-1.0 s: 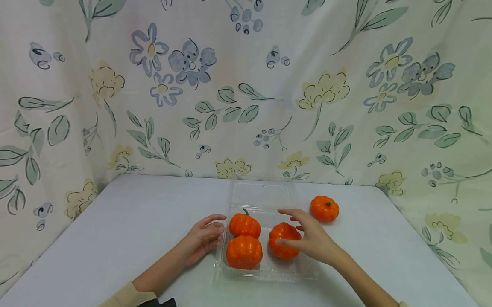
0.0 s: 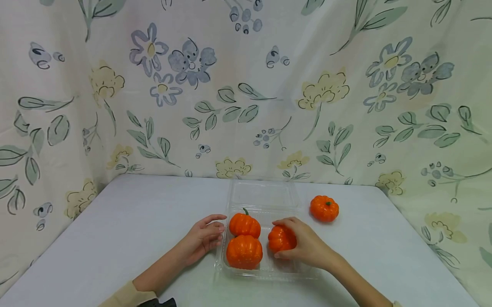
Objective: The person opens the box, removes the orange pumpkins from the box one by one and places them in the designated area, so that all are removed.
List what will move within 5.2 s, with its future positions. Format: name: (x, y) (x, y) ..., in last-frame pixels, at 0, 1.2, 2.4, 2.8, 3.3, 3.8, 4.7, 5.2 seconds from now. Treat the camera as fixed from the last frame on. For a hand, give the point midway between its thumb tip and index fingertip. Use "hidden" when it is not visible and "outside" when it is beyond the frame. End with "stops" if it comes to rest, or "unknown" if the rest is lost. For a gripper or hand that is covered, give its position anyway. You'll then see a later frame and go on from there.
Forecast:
small orange pumpkin: (282, 241) (290, 233) (299, 230) (302, 230) (307, 230) (309, 231) (313, 224) (316, 224)
right hand: (273, 242) (281, 230) (292, 228) (296, 230) (304, 229) (309, 233) (313, 225) (314, 221)

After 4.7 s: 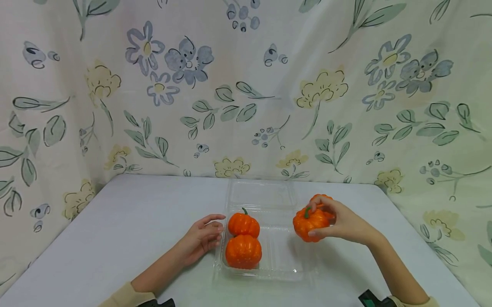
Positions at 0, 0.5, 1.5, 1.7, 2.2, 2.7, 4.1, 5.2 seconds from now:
small orange pumpkin: (311, 223) (315, 224) (314, 224) (316, 222) (327, 216) (343, 209) (358, 206) (357, 213)
right hand: (311, 224) (313, 220) (315, 221) (317, 219) (328, 212) (344, 204) (361, 202) (361, 208)

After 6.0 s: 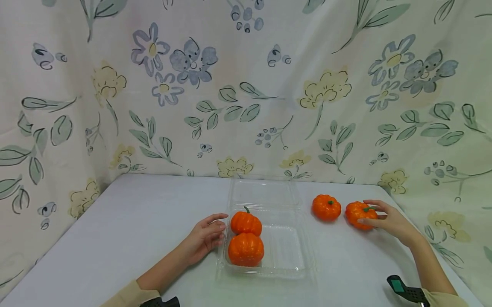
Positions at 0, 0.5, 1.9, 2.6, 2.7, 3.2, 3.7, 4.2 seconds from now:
right hand: (365, 211) (365, 211) (361, 188) (335, 192) (333, 192) (323, 195) (308, 203) (293, 213)

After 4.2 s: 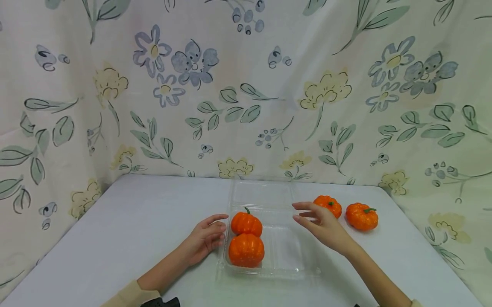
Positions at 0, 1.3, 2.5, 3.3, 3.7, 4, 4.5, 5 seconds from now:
small orange pumpkin: (246, 225) (246, 225) (247, 225) (248, 224) (251, 222) (254, 220) (256, 218) (262, 216)
right hand: (294, 213) (263, 227) (247, 221) (249, 219) (253, 217) (255, 214) (257, 214) (266, 213)

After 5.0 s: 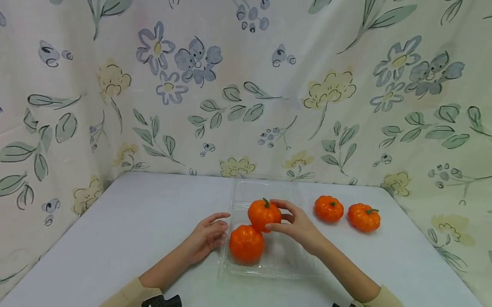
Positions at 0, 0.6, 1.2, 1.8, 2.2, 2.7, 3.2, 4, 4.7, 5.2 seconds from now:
small orange pumpkin: (264, 216) (272, 217) (280, 220) (289, 219) (296, 220) (309, 220) (320, 221) (331, 225) (336, 228) (338, 231)
right hand: (268, 213) (275, 215) (283, 218) (293, 216) (301, 215) (315, 215) (326, 217) (340, 221) (343, 225) (345, 227)

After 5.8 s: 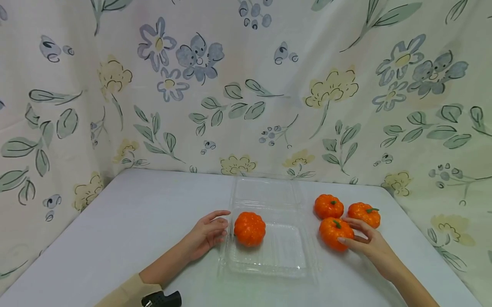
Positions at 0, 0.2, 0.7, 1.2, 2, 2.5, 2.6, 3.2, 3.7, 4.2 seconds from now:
right hand: (343, 230) (343, 231) (343, 232) (343, 233) (345, 230) (349, 227) (350, 226) (349, 220) (336, 214) (316, 210)

